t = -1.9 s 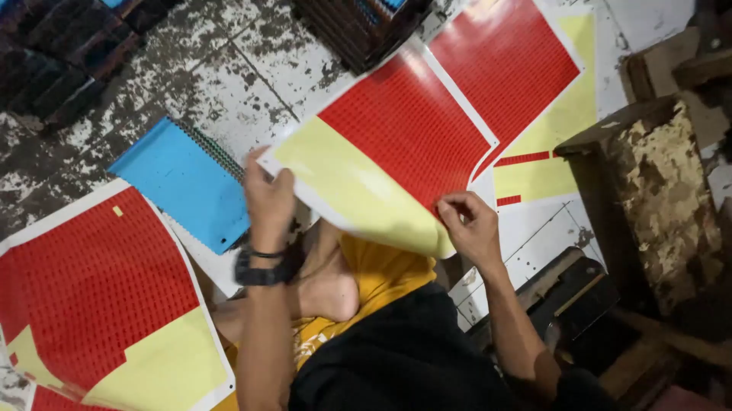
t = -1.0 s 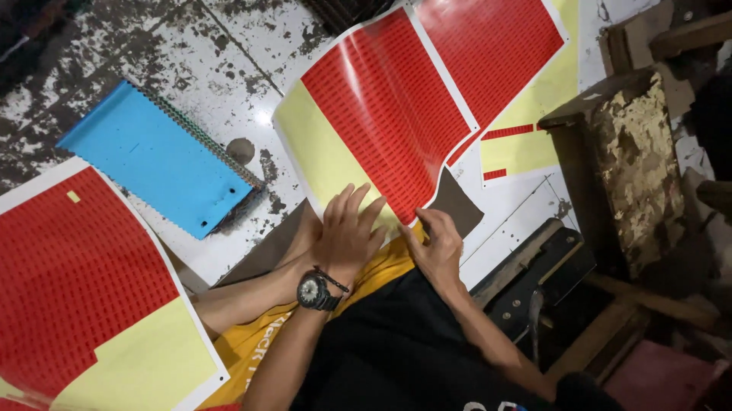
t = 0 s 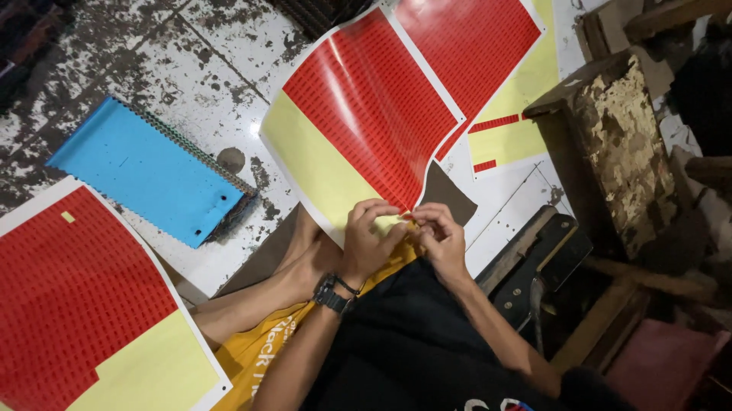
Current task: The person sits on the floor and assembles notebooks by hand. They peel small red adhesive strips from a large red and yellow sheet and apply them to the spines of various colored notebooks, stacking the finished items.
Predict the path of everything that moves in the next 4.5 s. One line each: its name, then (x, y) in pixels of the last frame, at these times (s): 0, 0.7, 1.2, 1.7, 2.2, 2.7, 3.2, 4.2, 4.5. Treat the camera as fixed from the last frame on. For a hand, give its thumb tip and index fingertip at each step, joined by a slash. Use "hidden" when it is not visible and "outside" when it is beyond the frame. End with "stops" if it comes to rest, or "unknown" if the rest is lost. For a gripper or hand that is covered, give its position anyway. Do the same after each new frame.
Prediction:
small red sticker: (406, 215) (388, 198) (384, 194) hidden hidden hidden hidden (365, 186) (364, 187)
small red sticker: hidden hidden hidden hidden (391, 208) hidden hidden (368, 200) (369, 197)
left hand: (405, 223)/(397, 211) (392, 220)/(388, 197) (396, 219)/(384, 191) (386, 222)/(372, 187) (389, 216)/(369, 185) (385, 216)/(369, 189) (386, 218)/(374, 191) (375, 216)/(363, 191) (375, 217)/(366, 194)
right hand: (418, 230)/(415, 216) (399, 217)/(408, 213) (406, 215)/(408, 208) (394, 215)/(400, 211) (393, 208)/(402, 198) (392, 205)/(401, 201) (396, 204)/(401, 206) (388, 224)/(395, 210) (388, 218)/(396, 212)

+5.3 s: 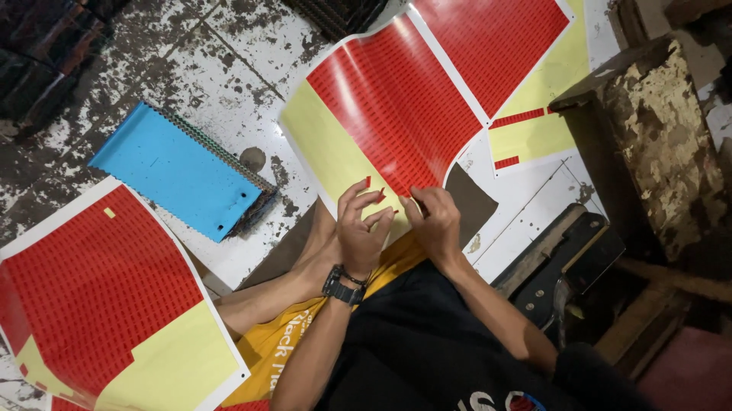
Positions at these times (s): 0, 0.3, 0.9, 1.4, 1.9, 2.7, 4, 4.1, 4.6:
small red sticker: (368, 182) (359, 178) (360, 178) (354, 177) (356, 178) (350, 179) (124, 196) (90, 211) hidden
small red sticker: (382, 193) (377, 191) (374, 187) (369, 187) (368, 187) (364, 185) (137, 201) (116, 213) hidden
small red sticker: (396, 211) (391, 204) (389, 200) (385, 201) (385, 201) (380, 199) (173, 215) (133, 231) (122, 206)
small red sticker: hidden hidden (375, 246) (363, 242) (364, 241) (359, 240) (165, 272) (138, 279) (129, 256)
small red sticker: hidden hidden hidden hidden hidden (369, 249) (187, 278) (157, 286) (145, 268)
small red sticker: hidden hidden hidden hidden hidden hidden (191, 289) (163, 296) hidden
left hand: (393, 211)/(377, 193) (387, 204)/(371, 193) (364, 204)/(361, 188) (353, 203)/(353, 187) (353, 201)/(354, 186) (345, 200)/(348, 185) (112, 230)/(135, 205) (76, 242)/(117, 215) (67, 226)/(122, 209)
right hand: (403, 199)/(413, 191) (403, 198)/(406, 199) (397, 210)/(411, 197) (402, 194)/(407, 195) (404, 194)/(408, 194) (402, 191)/(408, 189) (211, 185)/(201, 172) (161, 196)/(147, 191) (138, 195)/(134, 196)

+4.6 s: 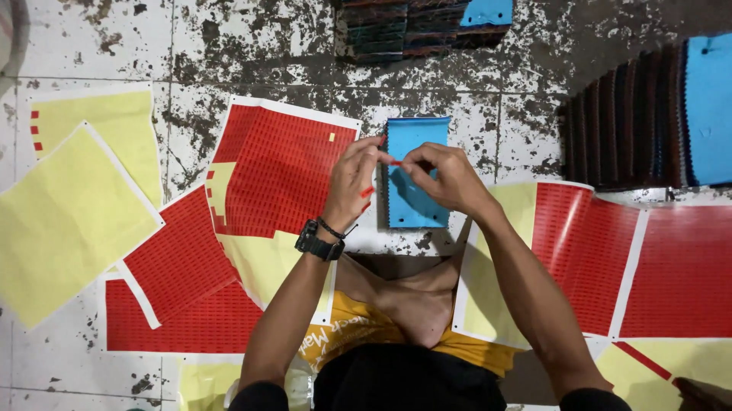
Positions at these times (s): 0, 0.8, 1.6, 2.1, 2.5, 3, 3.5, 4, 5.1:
small red sticker: hidden hidden (376, 128) (394, 138) (397, 134) (400, 130) hidden hidden hidden
small red sticker: (396, 163) (396, 130) hidden hidden hidden hidden hidden hidden hidden
small red sticker: (367, 192) hidden (370, 167) (381, 171) (378, 167) (374, 163) (371, 158) hidden (355, 154)
small red sticker: (366, 207) hidden hidden hidden hidden hidden (364, 174) hidden (355, 169)
left hand: (370, 149)/(391, 163) (381, 152)/(392, 141) (367, 147)/(371, 114) (376, 152)/(395, 120) (371, 149)/(392, 136) (373, 140)/(392, 133) (369, 139)/(381, 111) (376, 141)/(395, 121) (356, 136)/(363, 115)
right hand: (407, 166)/(404, 163) (404, 136)/(403, 136) (408, 125)/(408, 131) (404, 144)/(401, 142) (407, 135)/(404, 137) (417, 129)/(415, 123) (408, 162)/(412, 154) (407, 136)/(405, 137) (418, 157)/(417, 153)

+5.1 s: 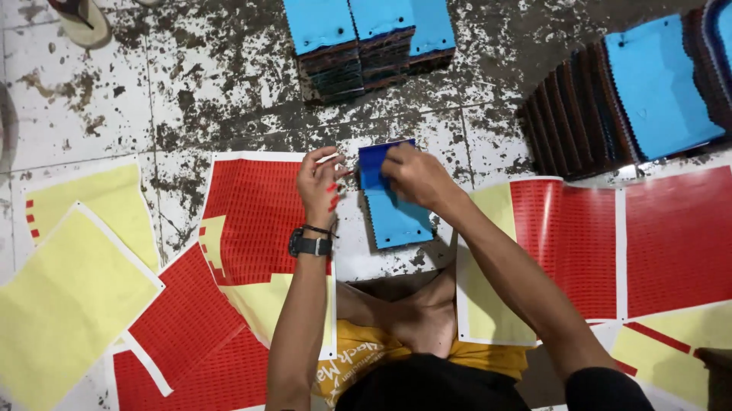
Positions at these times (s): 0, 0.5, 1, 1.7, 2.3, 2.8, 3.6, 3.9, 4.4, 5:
small red sticker: (332, 187) (349, 189) (346, 187) (342, 185) (368, 183) (370, 160) (368, 158) hidden hidden hidden
small red sticker: (334, 201) (350, 201) (348, 199) (345, 197) hidden hidden hidden (358, 189) (371, 178) (371, 169)
small red sticker: (332, 209) (347, 210) (345, 208) (343, 206) hidden hidden hidden hidden hidden hidden
left hand: (330, 171)/(333, 151) (350, 167)/(354, 148) (354, 177)/(367, 164) (342, 162)/(344, 147) (367, 153)/(363, 144) (347, 172)/(357, 165) (341, 173)/(349, 155) (353, 147)/(354, 141) (344, 147)/(344, 136) (356, 171)/(366, 161)
right hand: (392, 179)/(389, 176) (380, 180)/(378, 180) (374, 162)/(372, 164) (394, 180)/(394, 177) (376, 185)/(373, 184) (376, 160)/(375, 163) (380, 152)/(386, 157) (379, 185)/(373, 180) (380, 182)/(378, 183) (376, 161)/(379, 163)

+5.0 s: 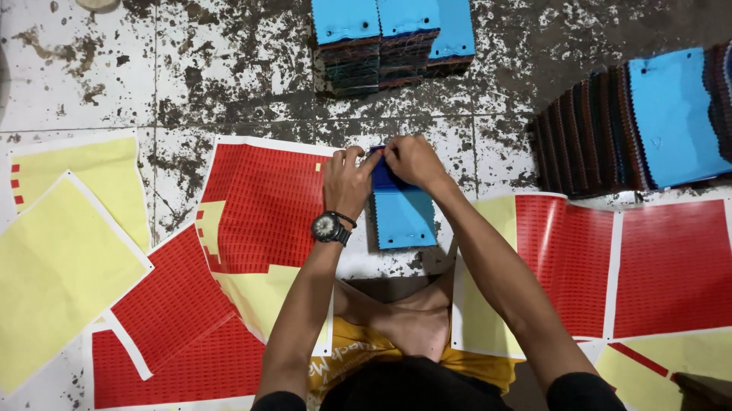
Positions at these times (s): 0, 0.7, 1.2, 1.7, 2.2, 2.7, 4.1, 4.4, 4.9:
small red sticker: hidden hidden (350, 193) (385, 185) (383, 155) (381, 154) hidden hidden hidden
left hand: (365, 165)/(376, 156) (340, 161)/(350, 145) (361, 144)/(367, 132) (377, 134)/(381, 126) (357, 168)/(368, 162) (365, 170)/(379, 160) (377, 157)/(383, 174) (381, 152)/(384, 167) (389, 176)/(397, 168)
right hand: (385, 158)/(387, 160) (394, 152)/(396, 149) (397, 182)/(393, 174) (392, 184)/(388, 183) (392, 157)/(390, 159) (399, 154)/(395, 136) (411, 195)/(398, 160) (407, 171)/(403, 152) (416, 252)/(412, 252)

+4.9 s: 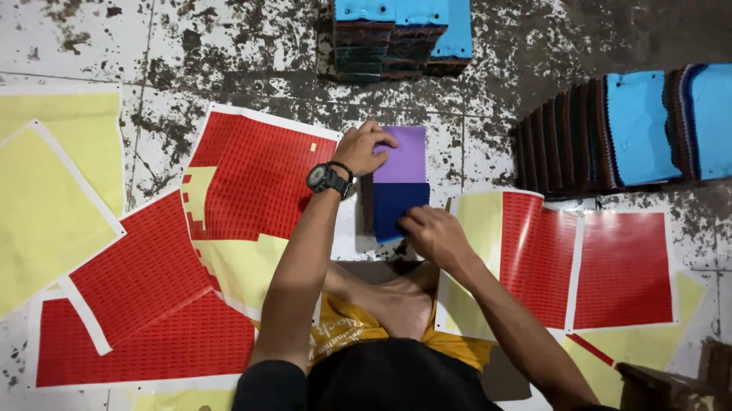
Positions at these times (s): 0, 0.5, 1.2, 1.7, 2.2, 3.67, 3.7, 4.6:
small red sticker: hidden hidden hidden (507, 304) (502, 293) (503, 265) stops
left hand: (386, 154)/(394, 149) (382, 155)/(390, 147) (494, 313)/(514, 287) (501, 311)/(503, 297) (499, 298)/(497, 289) (495, 296)/(496, 265) (495, 296)/(496, 265) (493, 289)/(494, 262)
right hand: (407, 228)/(403, 228) (409, 241)/(409, 221) (501, 304)/(513, 304) (500, 312)/(510, 308) (501, 297)/(508, 299) (504, 293)/(508, 296) stops

